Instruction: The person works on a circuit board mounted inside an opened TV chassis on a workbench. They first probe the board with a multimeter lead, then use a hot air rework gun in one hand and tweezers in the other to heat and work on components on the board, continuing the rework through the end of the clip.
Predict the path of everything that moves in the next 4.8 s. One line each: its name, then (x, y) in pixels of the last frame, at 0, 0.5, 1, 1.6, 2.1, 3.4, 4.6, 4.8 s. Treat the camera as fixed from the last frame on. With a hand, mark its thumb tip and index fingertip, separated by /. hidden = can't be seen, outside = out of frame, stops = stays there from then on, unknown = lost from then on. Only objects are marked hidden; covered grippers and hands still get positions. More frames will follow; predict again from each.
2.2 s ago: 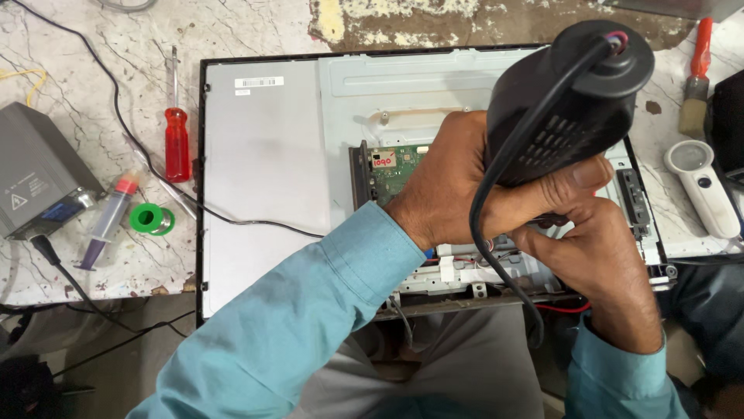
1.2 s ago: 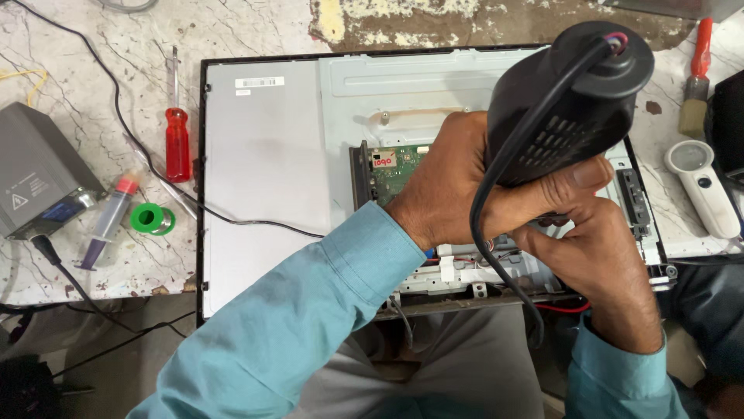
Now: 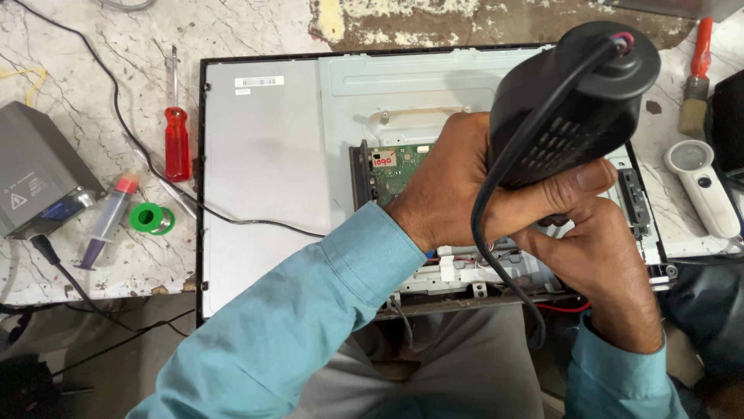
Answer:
black hot air rework gun: (564, 111) (551, 114) (448, 130) (422, 120) (413, 120) (522, 117) (537, 115) (539, 116)
metal tweezers: hidden hidden (579, 159) outside outside outside hidden hidden
left hand: (608, 196)/(579, 181) (606, 190)/(597, 151) (519, 182)/(507, 178) (491, 159)/(470, 178) (482, 153)/(460, 173) (590, 182)/(557, 168) (616, 189)/(570, 164) (615, 189)/(570, 163)
right hand: (516, 231)/(518, 198) (516, 234)/(517, 207) (585, 178)/(574, 164) outside outside outside outside outside

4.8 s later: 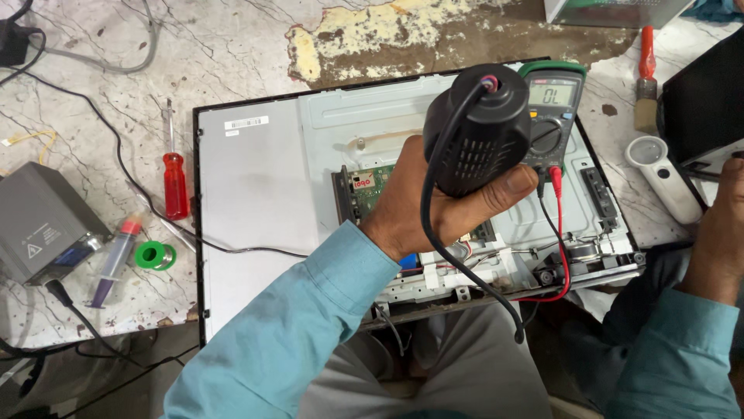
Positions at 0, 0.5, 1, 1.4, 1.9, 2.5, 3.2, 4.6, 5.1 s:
black hot air rework gun: (477, 132) (478, 131) (480, 132) (482, 131) (484, 131) (489, 132) stops
metal tweezers: hidden hidden (665, 200) (543, 205) (503, 223) stops
left hand: (541, 187)/(513, 168) (542, 189)/(516, 171) (543, 190)/(515, 178) (540, 188)/(521, 169) (537, 186)/(521, 166) (537, 189)/(528, 170) (542, 192)/(531, 169) (543, 192)/(529, 175) (541, 193)/(529, 175)
right hand: (736, 152)/(717, 146) (732, 157)/(713, 151) (655, 212)/(649, 196) (528, 214)/(529, 194) (490, 238)/(490, 215) (494, 234)/(500, 213) (490, 237)/(492, 216) (490, 236)/(494, 219) (490, 237)/(496, 223)

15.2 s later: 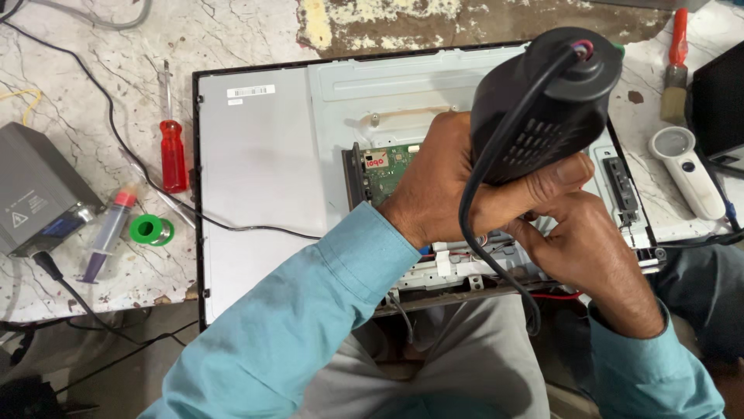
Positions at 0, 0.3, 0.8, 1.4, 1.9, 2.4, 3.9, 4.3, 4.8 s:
right hand: (509, 224)/(508, 200) (510, 225)/(509, 200) (511, 224)/(511, 210) (514, 223)/(517, 213) (516, 225)/(518, 217) (518, 226)/(521, 209) (512, 225)/(509, 205) (512, 227)/(512, 209) (512, 227)/(511, 211)

